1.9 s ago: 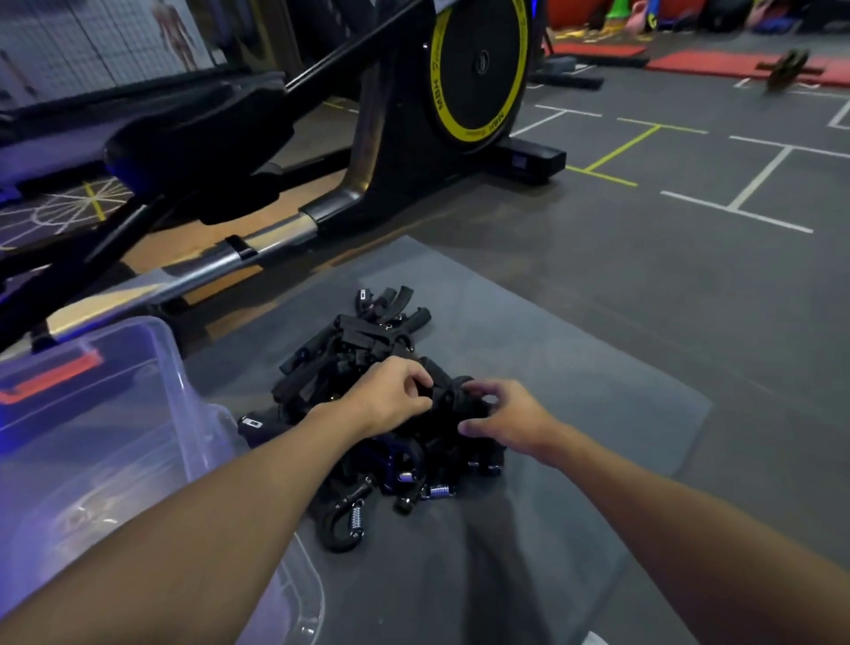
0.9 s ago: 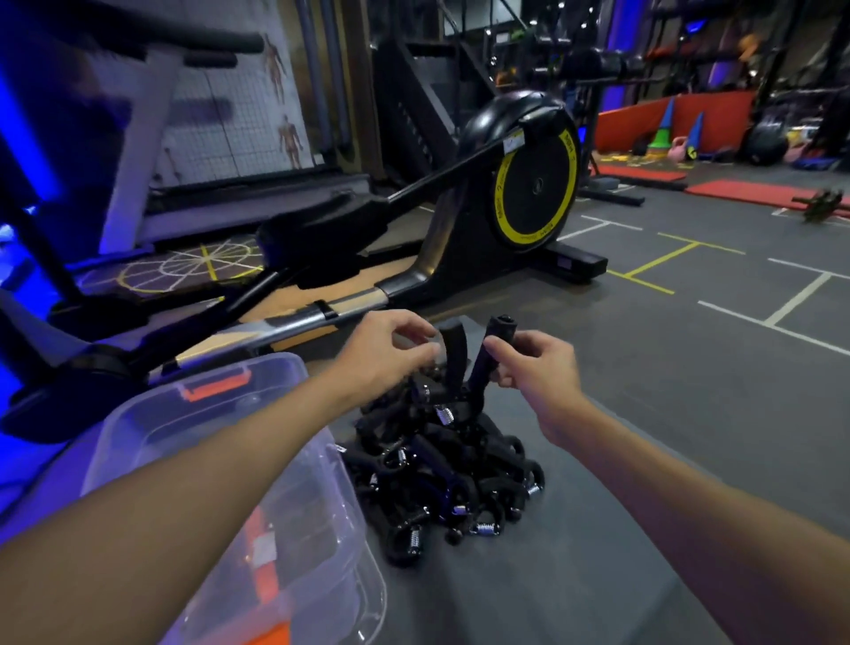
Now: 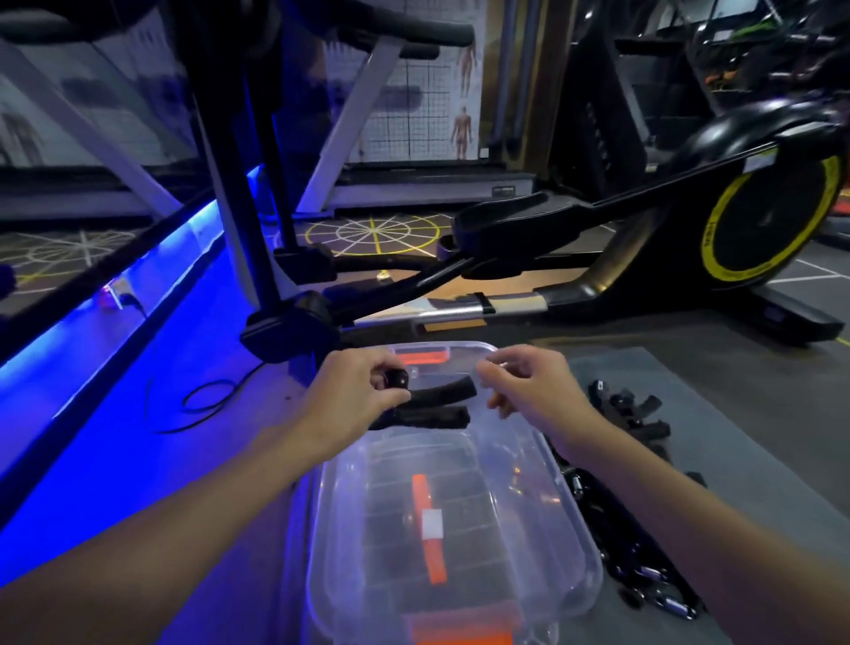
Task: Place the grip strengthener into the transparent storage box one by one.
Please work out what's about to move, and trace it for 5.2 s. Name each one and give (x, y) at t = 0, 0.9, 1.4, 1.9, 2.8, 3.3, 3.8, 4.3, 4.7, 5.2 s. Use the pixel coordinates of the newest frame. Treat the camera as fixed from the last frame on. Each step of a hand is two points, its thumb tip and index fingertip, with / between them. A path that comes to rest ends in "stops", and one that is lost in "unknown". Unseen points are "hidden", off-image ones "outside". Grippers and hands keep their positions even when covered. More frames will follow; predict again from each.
black grip strengthener: (420, 403) (403, 393) (402, 430) (406, 428) (405, 426) (411, 429) stops
left hand: (406, 396)/(407, 375) (371, 395)/(357, 359) (371, 408)/(354, 371) (371, 406)/(357, 367) (373, 407)/(361, 374) (373, 409)/(365, 375) (375, 412)/(368, 378) (380, 403)/(373, 380) (586, 521)/(559, 453) (635, 560)/(593, 476)
right hand: (479, 367)/(483, 363) (444, 380)/(458, 385) (429, 420)/(442, 422) (425, 427)/(439, 413) (418, 443)/(440, 410) (422, 440)/(437, 409) (423, 438)/(443, 408) (455, 389)/(466, 366) (630, 475)/(642, 479) (672, 556)/(685, 536)

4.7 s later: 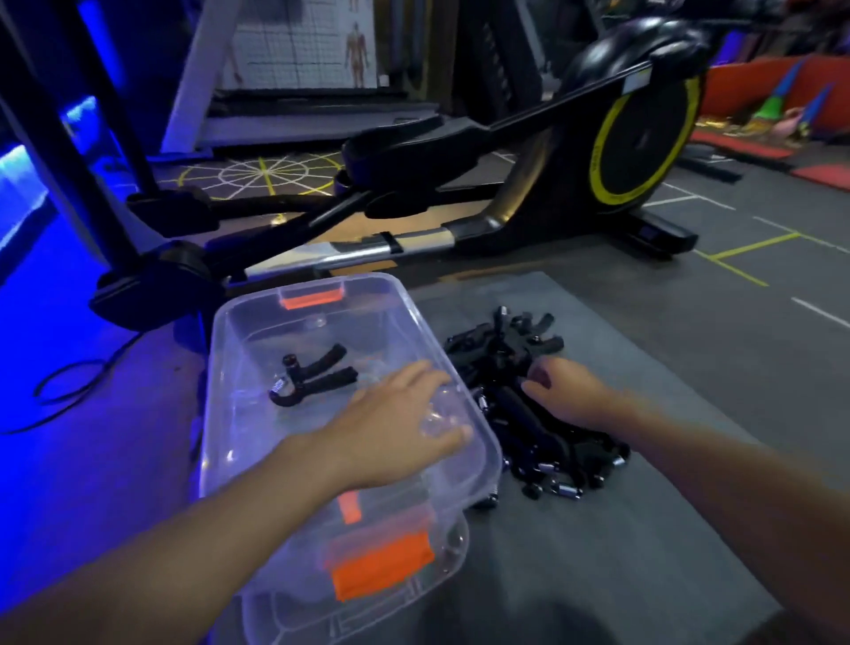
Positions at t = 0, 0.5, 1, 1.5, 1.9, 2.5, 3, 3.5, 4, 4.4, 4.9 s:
black grip strengthener: (526, 428) (526, 428) (527, 427) (513, 321) (387, 290) (284, 330) (276, 352) (306, 332) (304, 324) (301, 323) (299, 341)
left hand: (471, 434)/(449, 375) (517, 460)/(483, 391) (506, 459)/(482, 389) (430, 377)/(430, 339) (329, 346)/(336, 281) (224, 337)/(236, 312) (230, 323)/(244, 310) (299, 343)/(304, 296) (300, 339)/(302, 338) (262, 332)/(268, 328) (254, 349)/(260, 337)
right hand: (522, 385)/(532, 388) (560, 449)/(571, 431) (552, 440)/(553, 438) (542, 325)/(547, 324) (442, 294)/(435, 301) (349, 337)/(336, 339) (321, 382)/(304, 339) (311, 341)/(317, 327) (317, 305)/(328, 304) (344, 301)/(365, 275) (341, 317)/(352, 319)

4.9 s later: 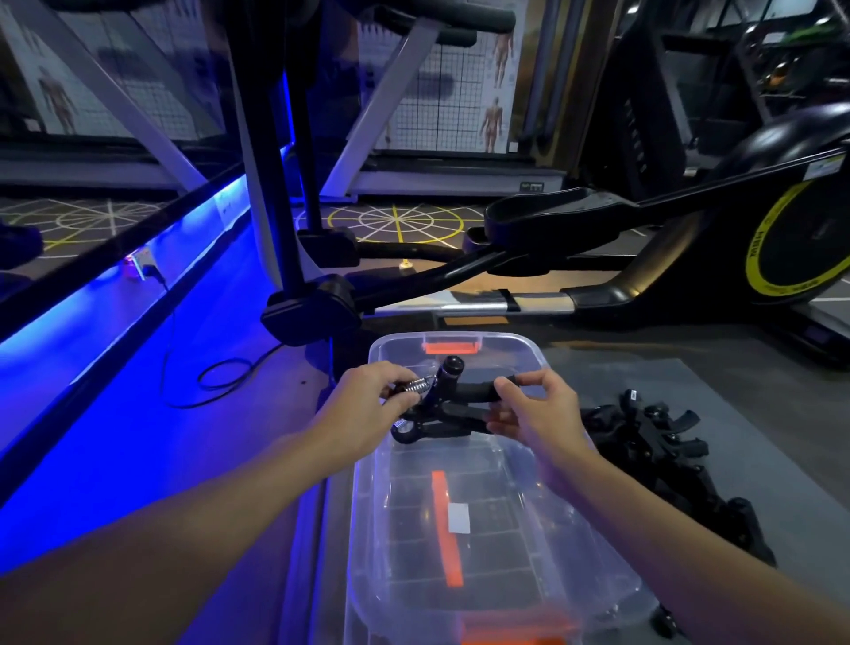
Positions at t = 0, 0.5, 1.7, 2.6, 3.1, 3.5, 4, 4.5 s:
black grip strengthener: (457, 396) (454, 412) (433, 426) (431, 425) (431, 423) (431, 423) (432, 422) (439, 428)
left hand: (415, 395)/(428, 387) (400, 401)/(390, 368) (397, 401)/(378, 354) (395, 402)/(376, 354) (397, 400)/(376, 353) (396, 400)/(375, 353) (395, 400)/(376, 353) (415, 398)/(393, 364)
right hand: (499, 381)/(507, 384) (492, 401)/(502, 401) (444, 427)/(458, 410) (436, 428)/(462, 403) (433, 429)/(459, 405) (432, 429)/(461, 407) (433, 429)/(462, 400) (466, 416)/(482, 383)

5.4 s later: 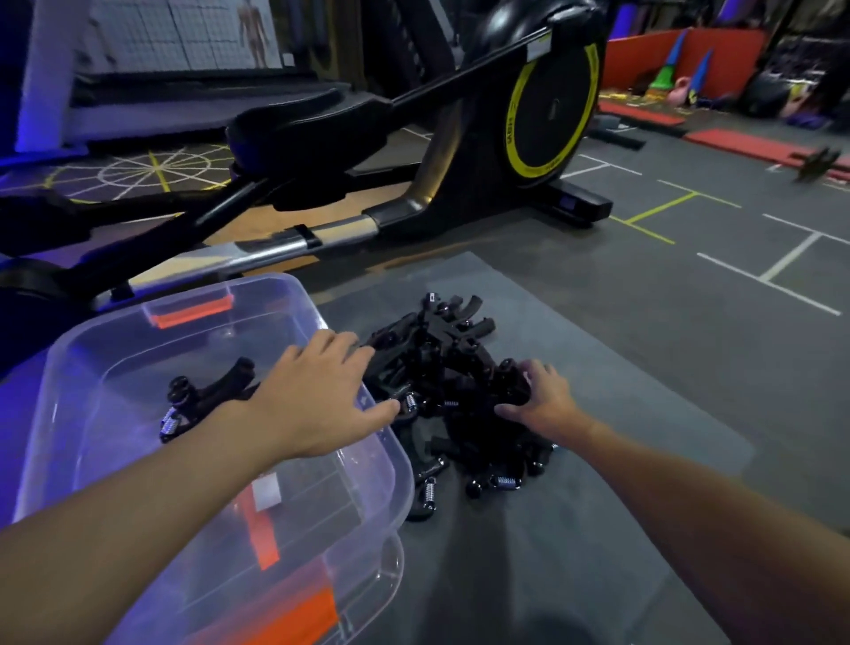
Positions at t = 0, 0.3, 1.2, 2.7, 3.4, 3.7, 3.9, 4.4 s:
black grip strengthener: (497, 391) (500, 393) (446, 305) (87, 402) (172, 423) (178, 427) (184, 425) (189, 425)
left hand: (401, 400)/(374, 348) (399, 400)/(378, 350) (398, 341)/(387, 292) (85, 392)/(83, 373) (93, 463)/(60, 392) (83, 460)/(64, 390) (72, 460)/(58, 391) (84, 459)/(58, 389)
right hand: (494, 413)/(517, 373) (502, 419)/(520, 375) (445, 269)/(475, 264) (182, 342)/(195, 343) (233, 387)/(243, 381) (225, 399)/(236, 391) (229, 400)/(240, 392) (227, 411)/(245, 392)

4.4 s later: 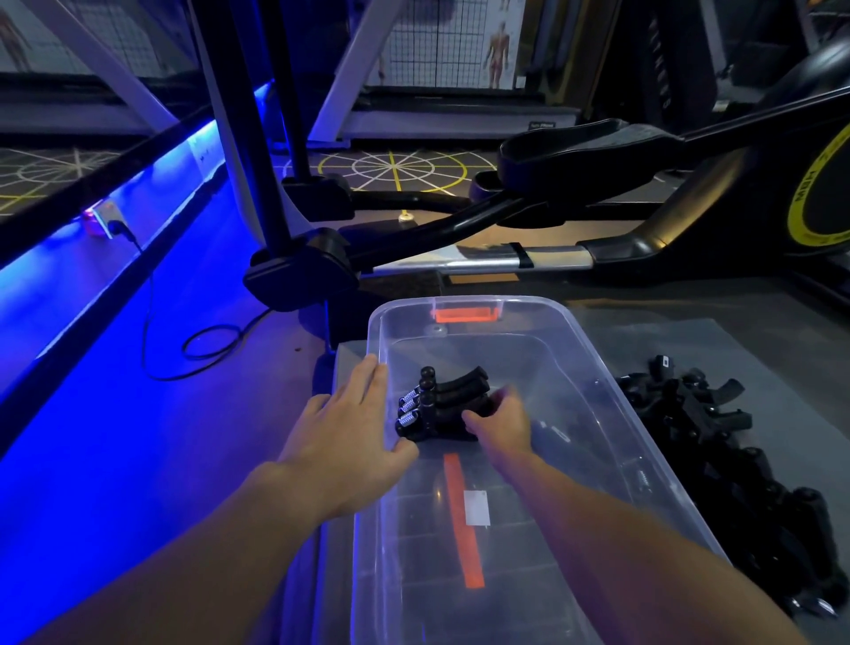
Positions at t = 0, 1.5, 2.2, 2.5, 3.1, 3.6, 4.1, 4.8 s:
black grip strengthener: hidden hidden hidden hidden (780, 525) (788, 538) (814, 546) outside
left hand: (408, 432)/(389, 359) (412, 425)/(389, 353) (409, 428)/(390, 363) (436, 417)/(417, 358) (733, 505)/(681, 426) (797, 581)/(698, 480) (787, 566)/(699, 491) (773, 482)/(758, 426)
right hand: (465, 415)/(484, 403) (466, 414)/(477, 385) (465, 414)/(483, 374) (496, 389)/(514, 349) (772, 476)/(770, 452) (770, 569)/(788, 540) (791, 538)/(824, 546) outside

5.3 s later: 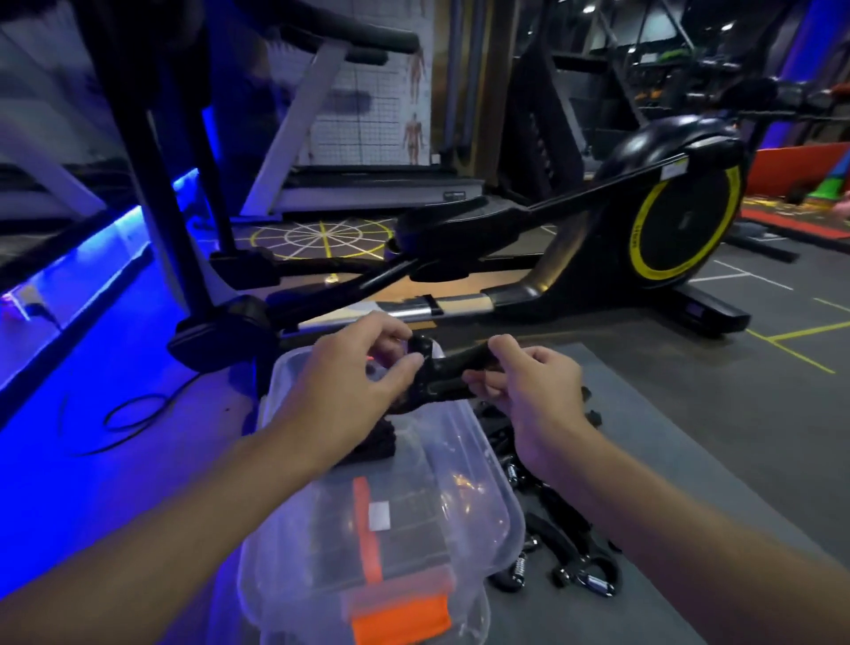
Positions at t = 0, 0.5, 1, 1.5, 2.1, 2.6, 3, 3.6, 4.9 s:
black grip strengthener: (442, 374) (352, 396) (324, 417) (331, 420) (344, 444) (343, 450) (344, 453) (345, 451) (340, 456)
left hand: (418, 361)/(416, 339) (332, 384)/(332, 368) (312, 400)/(308, 392) (326, 407)/(320, 401) (304, 431)/(293, 378) (302, 428)/(277, 383) (300, 429)/(278, 385) (298, 428)/(278, 384) (339, 402)/(333, 373)
right hand: (489, 346)/(500, 351) (397, 389)/(413, 362) (380, 413)/(365, 384) (373, 410)/(372, 398) (380, 436)/(379, 427) (371, 445)/(371, 434) (375, 448)/(377, 438) (381, 449)/(387, 432) (395, 428)/(396, 410)

